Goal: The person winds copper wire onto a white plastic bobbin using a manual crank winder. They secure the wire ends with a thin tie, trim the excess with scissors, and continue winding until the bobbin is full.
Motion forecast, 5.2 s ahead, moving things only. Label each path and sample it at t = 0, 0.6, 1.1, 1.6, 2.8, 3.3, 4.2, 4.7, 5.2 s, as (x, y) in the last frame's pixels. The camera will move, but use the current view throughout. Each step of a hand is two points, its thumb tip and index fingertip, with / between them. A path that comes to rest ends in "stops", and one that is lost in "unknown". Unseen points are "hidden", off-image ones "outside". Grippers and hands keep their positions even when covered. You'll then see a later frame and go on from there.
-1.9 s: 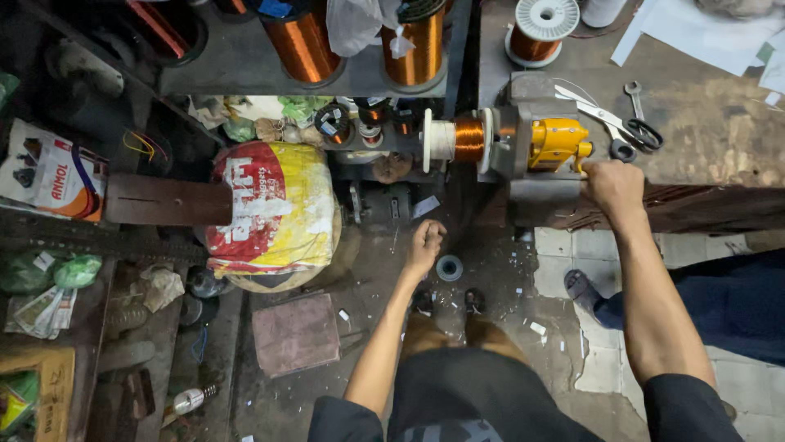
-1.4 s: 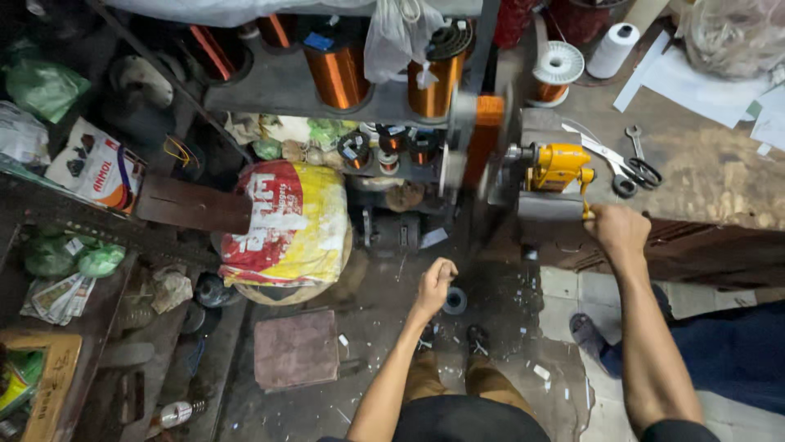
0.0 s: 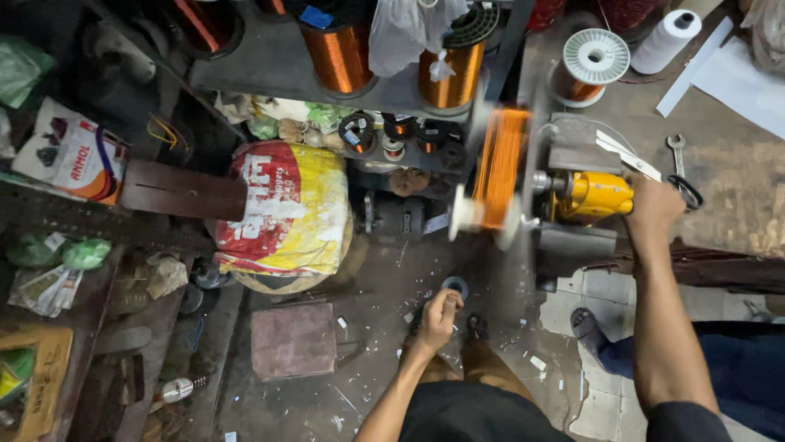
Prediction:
yellow winder crank handle: (633, 204) (651, 238) (637, 174) (618, 235) (614, 237) (670, 196) (643, 241) (636, 171) (621, 245)
white bobbin frame with copper wire coil: (498, 169) (495, 176) (492, 191) (506, 156) (502, 151) (500, 181) (491, 175) stops
right hand: (628, 190)/(629, 188) (687, 227)/(689, 252) (650, 164)/(647, 162) (629, 245)/(630, 248) (628, 241)/(628, 249) (700, 183)/(693, 193) (672, 235)/(668, 256) (653, 161)/(649, 157) (637, 252)/(634, 256)

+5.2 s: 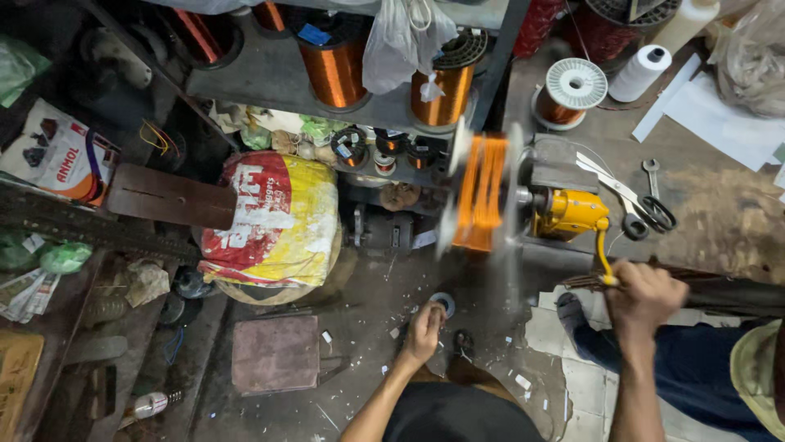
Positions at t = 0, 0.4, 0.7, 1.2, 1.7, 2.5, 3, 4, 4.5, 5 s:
yellow winder crank handle: (604, 264) (647, 214) (609, 188) (624, 268) (618, 182) (643, 220) (601, 216) (608, 178) (615, 248) (638, 179)
white bobbin frame with copper wire coil: (481, 192) (484, 204) (485, 180) (489, 199) (484, 188) (482, 186) (480, 184) (479, 192) (486, 175) (488, 178)
right hand: (619, 271)/(615, 275) (676, 203)/(671, 211) (620, 186)/(619, 186) (652, 258)/(652, 279) (629, 175)/(628, 177) (675, 208)/(662, 219) (598, 212)/(602, 219) (618, 174)/(618, 172) (633, 260)/(630, 266) (655, 172)/(650, 167)

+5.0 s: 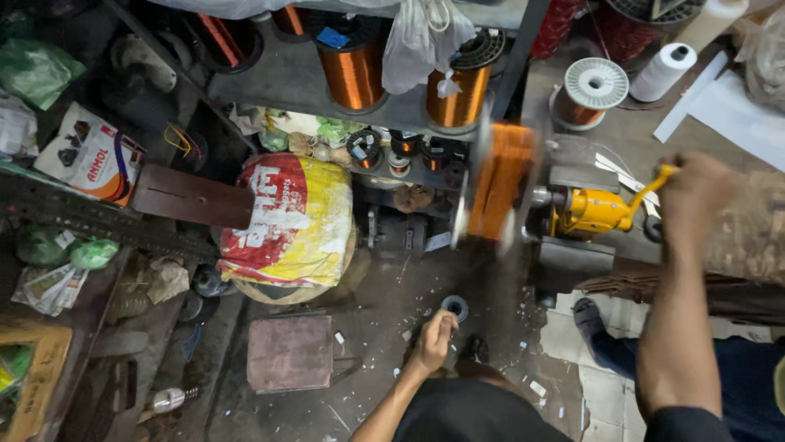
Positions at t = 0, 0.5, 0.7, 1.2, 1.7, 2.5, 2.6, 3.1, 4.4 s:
yellow winder crank handle: (654, 184) (613, 244) (637, 256) (640, 187) (614, 249) (623, 192) (618, 215) (653, 255) (659, 242)
right hand: (672, 176)/(666, 172) (624, 255)/(623, 254) (661, 259)/(661, 270) (649, 179)/(652, 174) (630, 260)/(628, 264) (626, 186)/(629, 187) (620, 207)/(623, 210) (682, 250)/(677, 269) (702, 232)/(696, 250)

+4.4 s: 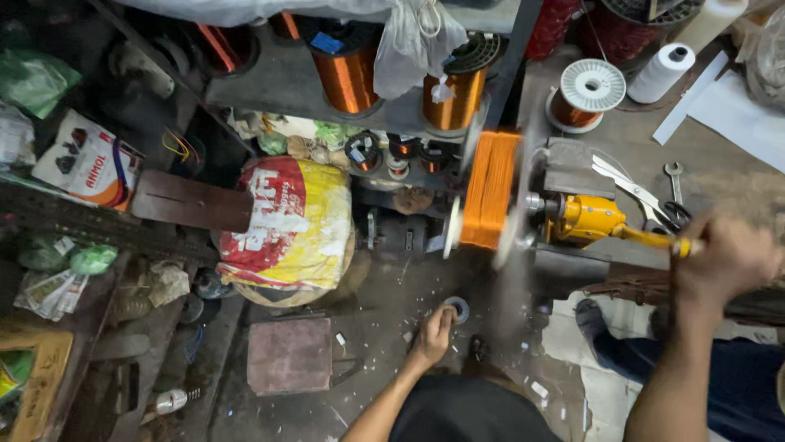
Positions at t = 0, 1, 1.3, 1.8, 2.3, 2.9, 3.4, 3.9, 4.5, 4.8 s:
yellow winder crank handle: (660, 241) (626, 267) (661, 235) (625, 201) (623, 263) (662, 209) (635, 196) (624, 232) (620, 232) (616, 227)
left hand: (449, 310)/(454, 315) (449, 308)/(456, 313) (449, 306)/(455, 312) (450, 307)/(456, 312) (450, 305)/(454, 310) (454, 301)/(458, 305) (452, 299)/(458, 303) (455, 292)/(462, 297) (460, 281)/(464, 288) (459, 281)/(464, 283)
right hand: (704, 229)/(698, 248) (651, 263)/(650, 285) (708, 224)/(701, 241) (628, 195)/(633, 195) (647, 263)/(646, 285) (703, 199)/(695, 207) (638, 183)/(648, 180) (617, 219)/(625, 222) (612, 234)/(621, 239) (614, 236)/(618, 238)

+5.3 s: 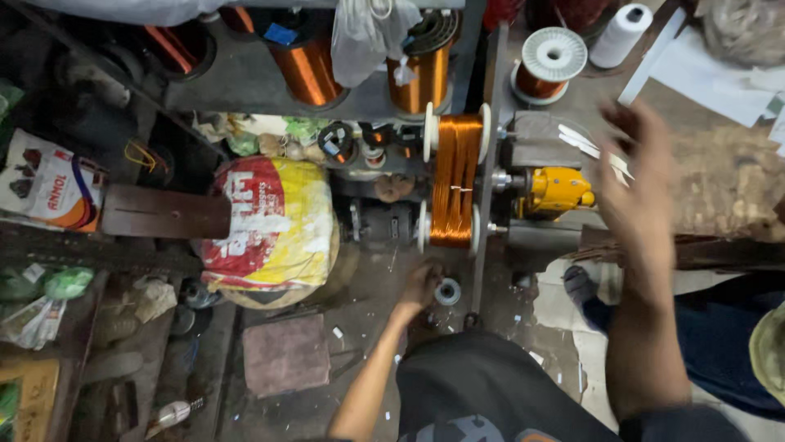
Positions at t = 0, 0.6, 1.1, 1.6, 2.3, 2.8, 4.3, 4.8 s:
left hand: (438, 269)/(440, 268) (431, 100)/(431, 104) (436, 278)/(439, 270) (429, 102)/(441, 117) (412, 186)/(424, 189) (431, 217)/(437, 226) (419, 265)/(418, 260) (421, 288)/(422, 287)
right hand: (590, 152)/(616, 120) (475, 133)/(510, 71) (477, 139)/(512, 81) (475, 137)/(510, 77) (475, 137)/(512, 75) (472, 142)/(509, 76) (473, 139)/(509, 80) (480, 170)/(499, 149)

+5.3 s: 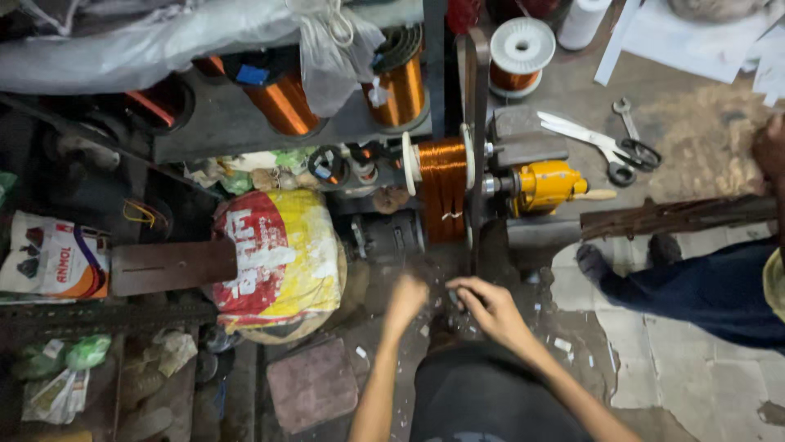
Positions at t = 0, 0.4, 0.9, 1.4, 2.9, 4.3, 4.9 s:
white bobbin frame with copper wire coil: (443, 188) (443, 188) (440, 183) (439, 182) (470, 171) (417, 165) (405, 174)
thin white tie thread: hidden hidden hidden hidden hidden (578, 87) (449, 207)
left hand: (424, 273)/(426, 266) (423, 210)/(425, 203) (431, 209)/(433, 198) (438, 210)/(433, 200) (436, 222)/(429, 214) (423, 213)/(419, 214) (423, 212)/(416, 216)
right hand: (461, 290)/(451, 279) (450, 300)/(440, 297) (445, 312)/(441, 317) (445, 323)/(442, 325) (569, 98)/(569, 92) (608, 158)/(591, 148) (467, 212)/(458, 196)

